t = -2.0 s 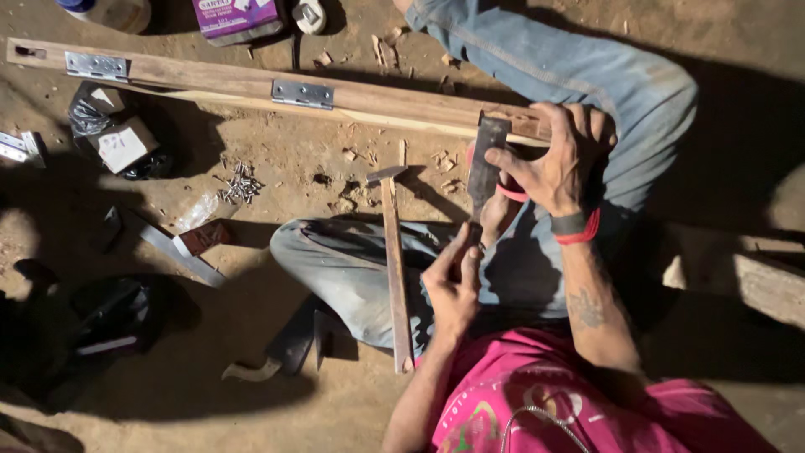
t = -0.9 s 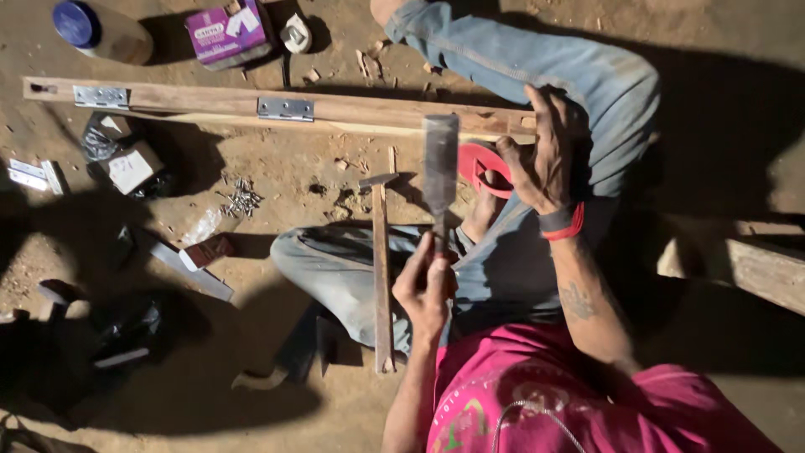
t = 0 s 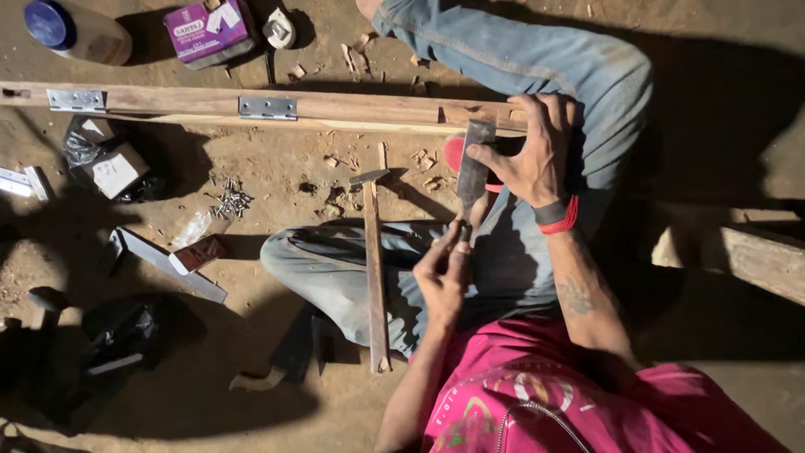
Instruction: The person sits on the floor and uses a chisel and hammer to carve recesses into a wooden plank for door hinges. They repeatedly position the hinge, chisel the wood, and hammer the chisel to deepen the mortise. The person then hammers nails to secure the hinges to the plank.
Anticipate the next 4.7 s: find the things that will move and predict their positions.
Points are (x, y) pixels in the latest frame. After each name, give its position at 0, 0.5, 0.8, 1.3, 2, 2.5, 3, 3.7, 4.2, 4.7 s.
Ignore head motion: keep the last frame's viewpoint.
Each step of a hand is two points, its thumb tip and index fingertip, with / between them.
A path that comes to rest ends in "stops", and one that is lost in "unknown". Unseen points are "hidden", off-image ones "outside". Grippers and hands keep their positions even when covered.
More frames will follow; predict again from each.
wide chisel with orange handle: (472, 193) (481, 193) (479, 189) (479, 186) (335, 210) (274, 204) (294, 186) stops
purple cardboard hinge box: (210, 33) (210, 33) (210, 33) (210, 33) (210, 33) (210, 33) (210, 33) (210, 33) (210, 33) (239, 35)
long wooden frame with hinges: (279, 107) (280, 107) (279, 108) (279, 104) (279, 110) (301, 100) (322, 93) (377, 68) (337, 100) (301, 128)
left hand: (465, 248)/(460, 228) (469, 240)/(459, 222) (472, 238)/(462, 223) (477, 234)/(466, 217) (374, 278)/(356, 237) (299, 225)/(292, 225) (228, 189)/(221, 168) (119, 153)/(72, 164) (108, 152)/(80, 154) (242, 24)/outside
right hand: (467, 148)/(516, 97) (471, 145)/(516, 96) (470, 145)/(515, 96) (474, 140)/(514, 97) (502, 123)/(515, 96) (497, 104)/(500, 98) (506, 101)/(512, 101) (558, 93)/(545, 87) (512, 107)/(508, 106) (476, 121)/(468, 104)

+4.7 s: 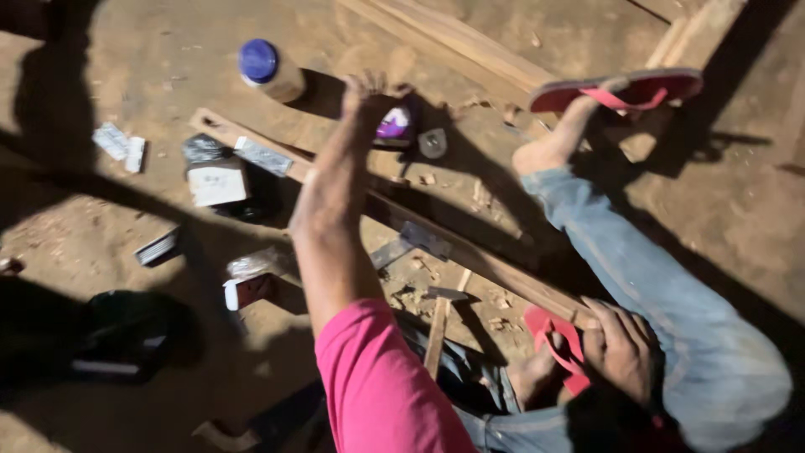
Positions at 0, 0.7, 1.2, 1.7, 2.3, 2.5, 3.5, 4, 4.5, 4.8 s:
purple cardboard hinge box: (391, 123) (320, 249) (275, 330) (272, 339) (269, 341) (266, 342) (278, 346) stops
steel butt hinge: hidden hidden hidden hidden hidden hidden (495, 327) (562, 298) (562, 301) (569, 307)
long wooden frame with hinges: (421, 234) (454, 213) (454, 196) (459, 185) (450, 182) (448, 188) (428, 218) (416, 219) stops
left hand: (400, 118)/(428, 82) (337, 235)/(289, 176) (291, 328)/(239, 320) (296, 344)/(291, 327) (295, 324)/(289, 320) (305, 329)/(297, 322) (487, 327)/(487, 321) (548, 297)/(542, 298) stops
right hand: (594, 315)/(589, 294) (624, 303)/(621, 298) (622, 286)/(610, 268) (629, 279)/(620, 264) (619, 277)/(608, 261) (614, 277)/(606, 265) (649, 302)/(649, 279) (628, 309)/(615, 286) (611, 306)/(604, 292) (594, 327)/(604, 299)

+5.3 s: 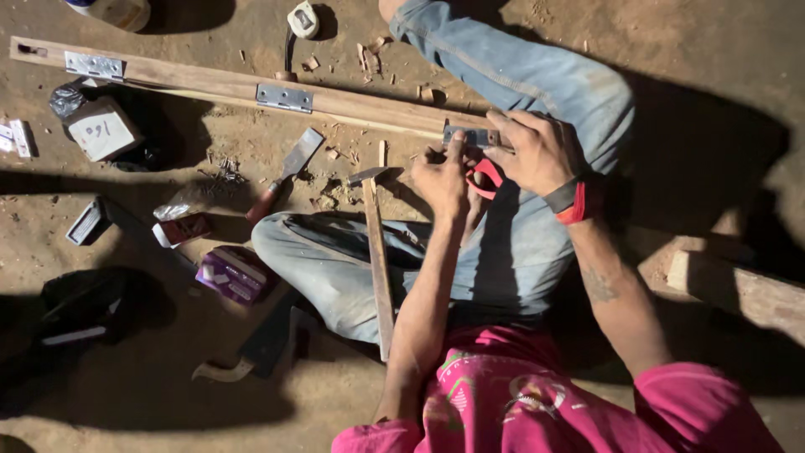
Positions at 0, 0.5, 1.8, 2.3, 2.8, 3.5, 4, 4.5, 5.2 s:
wide chisel with orange handle: (286, 174) (286, 174) (286, 174) (286, 174) (286, 174) (286, 174) (287, 164) (417, 205) (466, 194)
steel butt hinge: (470, 137) (468, 138) (472, 140) (472, 141) (471, 139) (346, 166) stops
long wooden frame with hinges: (294, 99) (294, 105) (294, 107) (294, 107) (294, 107) (306, 89) (301, 80) (292, 83) (292, 82)
left hand: (457, 133)/(459, 148) (458, 133)/(456, 153) (448, 131)/(445, 149) (447, 132)/(443, 152) (446, 134)/(445, 153) (321, 167)/(315, 169) (273, 177)/(264, 172) (412, 270)/(401, 236) (463, 249)/(455, 221)
right hand: (487, 154)/(490, 112) (486, 143)/(490, 124) (497, 140)/(497, 127) (473, 139)/(497, 126) (492, 137)/(489, 119) (517, 137)/(530, 119) (509, 136)/(533, 113) (505, 127)/(518, 117) (513, 124)/(517, 118)

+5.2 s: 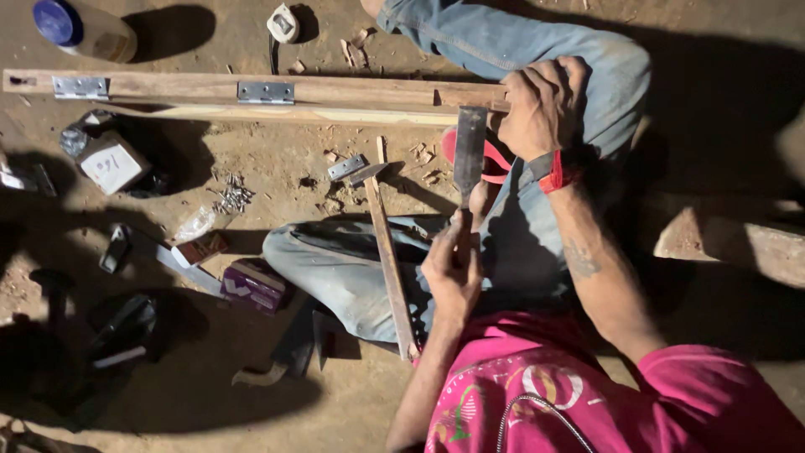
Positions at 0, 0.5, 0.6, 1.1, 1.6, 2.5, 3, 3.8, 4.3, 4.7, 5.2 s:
wide chisel with orange handle: (467, 186) (465, 185) (465, 187) (475, 187) (468, 181) (464, 183) (471, 180) (455, 197) (451, 188) (449, 185) (457, 182)
left hand: (471, 241)/(459, 214) (470, 244)/(460, 221) (474, 244)/(465, 222) (481, 238)/(471, 218) (477, 235)/(465, 219) (466, 232)/(456, 207) (473, 235)/(465, 213) (461, 236)/(448, 214) (452, 234)/(441, 210) (452, 233)/(442, 211) (459, 227)/(448, 207)
right hand: (511, 103)/(514, 97) (494, 112)/(511, 98) (498, 110)/(511, 98) (503, 108)/(514, 102) (497, 108)/(510, 98) (503, 106)/(512, 98) (510, 101)/(513, 98) (501, 109)/(512, 97) (518, 108)/(513, 97) (512, 104)/(510, 101) (509, 100)/(511, 98)

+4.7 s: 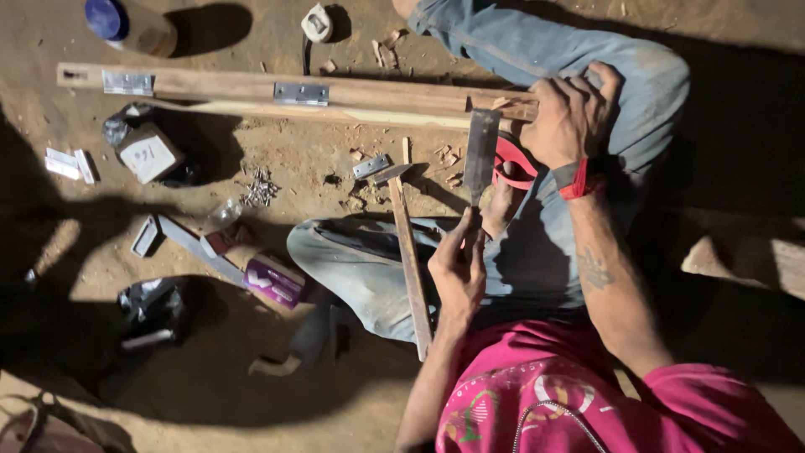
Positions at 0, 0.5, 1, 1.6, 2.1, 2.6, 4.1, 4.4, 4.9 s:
right hand: (544, 109)/(541, 106) (540, 105)/(543, 103) (527, 109)/(540, 108) (514, 112)/(544, 105) (524, 107)/(542, 105) (536, 101)/(545, 107) (541, 106)/(548, 107) (526, 108)/(544, 103) (528, 106)/(542, 106)

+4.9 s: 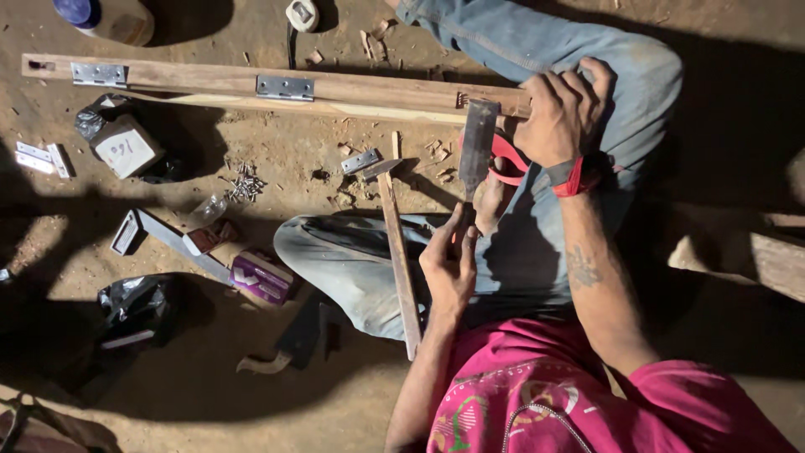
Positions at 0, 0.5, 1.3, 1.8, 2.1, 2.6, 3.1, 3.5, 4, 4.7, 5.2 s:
wide chisel with orange handle: (470, 182) (475, 186) (466, 184) (473, 185) (464, 173) (424, 202) (301, 221) (307, 163) stops
steel butt hinge: (360, 161) (360, 161) (360, 161) (360, 161) (360, 161) (360, 161) (360, 161) (360, 161) (367, 158) (423, 181) (465, 187)
long wooden frame with hinges: (294, 88) (294, 86) (299, 84) (301, 84) (301, 82) (299, 86) (312, 80) (296, 101) stops
left hand: (471, 230)/(459, 207) (476, 230)/(463, 210) (465, 230)/(454, 207) (474, 227)/(463, 207) (466, 213)/(456, 194) (433, 248)/(415, 222) (328, 224)/(322, 218) (318, 158)/(298, 153) (361, 160)/(357, 139) (428, 191)/(417, 183) (447, 176)/(465, 171)
right hand: (519, 102)/(534, 102) (516, 101)/(533, 101) (535, 103)/(534, 99) (528, 103)/(538, 103) (531, 104)/(534, 100) (497, 117)/(528, 99) (513, 95)/(519, 92) (431, 241)/(433, 238) (591, 394)/(548, 384) (429, 187)/(428, 169) (490, 185)/(477, 179)

